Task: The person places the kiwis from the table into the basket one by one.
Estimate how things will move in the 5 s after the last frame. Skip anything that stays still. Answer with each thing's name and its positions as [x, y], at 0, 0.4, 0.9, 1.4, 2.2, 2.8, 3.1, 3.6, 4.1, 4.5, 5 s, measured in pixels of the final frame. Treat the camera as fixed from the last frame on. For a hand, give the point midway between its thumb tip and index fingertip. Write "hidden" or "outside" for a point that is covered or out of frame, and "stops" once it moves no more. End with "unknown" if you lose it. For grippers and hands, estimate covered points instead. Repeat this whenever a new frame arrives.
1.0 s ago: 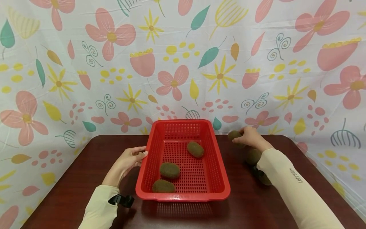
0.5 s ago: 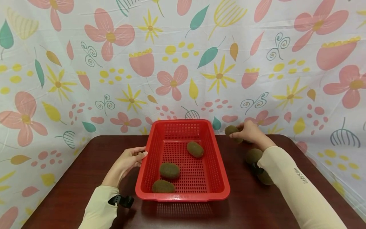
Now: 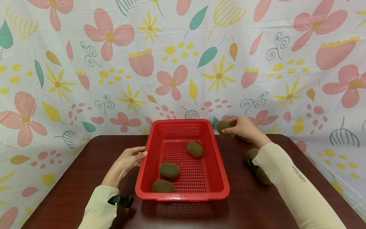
brown kiwi: [225, 130] [214, 126] [196, 129] [184, 140] [182, 158] stops
right hand: [229, 128] [220, 125] [202, 128] [189, 140] [189, 155] [188, 158] [189, 156] [192, 151] [197, 138] [216, 133] [239, 136]

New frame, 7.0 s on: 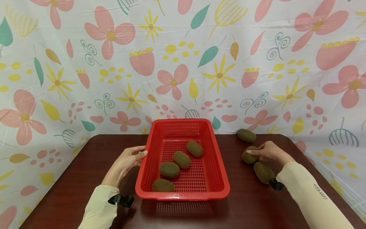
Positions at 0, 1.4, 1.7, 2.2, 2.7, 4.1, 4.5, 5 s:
brown kiwi: [251, 155] [235, 134] [222, 128] [199, 127] [178, 133] [164, 151] [165, 149] [167, 149]
right hand: [261, 153] [242, 129] [229, 124] [204, 124] [184, 130] [170, 146] [171, 145] [173, 145]

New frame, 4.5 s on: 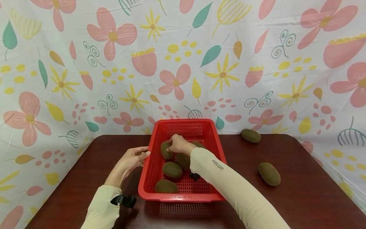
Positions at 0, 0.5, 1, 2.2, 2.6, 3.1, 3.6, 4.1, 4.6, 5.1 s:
large brown kiwi: [269, 174] [269, 174] [269, 174] [269, 174] [269, 174] [269, 174] [268, 175] [262, 164] [248, 144] [227, 134]
right hand: [174, 146] [176, 145] [179, 136] [251, 139] [267, 154] [274, 167] [275, 169] [269, 158] [254, 139] [233, 129]

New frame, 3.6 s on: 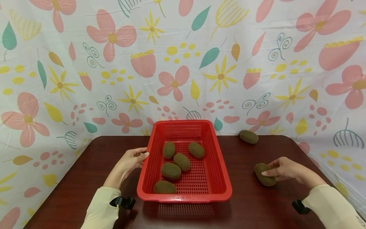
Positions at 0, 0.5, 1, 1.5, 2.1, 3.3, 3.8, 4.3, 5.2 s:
large brown kiwi: [265, 175] [259, 164] [246, 145] [225, 135] [197, 132] [182, 165] [185, 173] [190, 182] [191, 182]
right hand: [272, 169] [266, 158] [252, 140] [231, 130] [203, 129] [186, 161] [188, 170] [192, 179] [189, 173]

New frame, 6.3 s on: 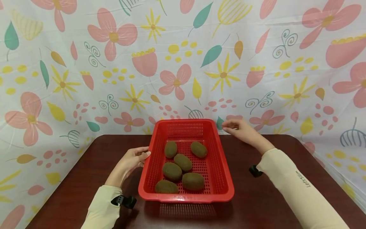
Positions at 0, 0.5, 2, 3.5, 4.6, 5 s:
brown kiwi: [251, 136] [251, 136] [250, 135] [245, 131] [218, 119] [203, 120]
right hand: [229, 128] [251, 129] [256, 134] [251, 126] [224, 115] [209, 118]

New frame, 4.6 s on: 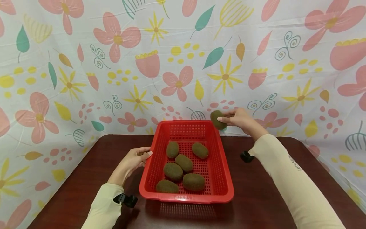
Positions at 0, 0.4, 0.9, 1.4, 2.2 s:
brown kiwi: [218, 120] [204, 122] [187, 127] [182, 138] [184, 144]
right hand: [226, 117] [210, 119] [193, 125] [190, 138] [188, 142]

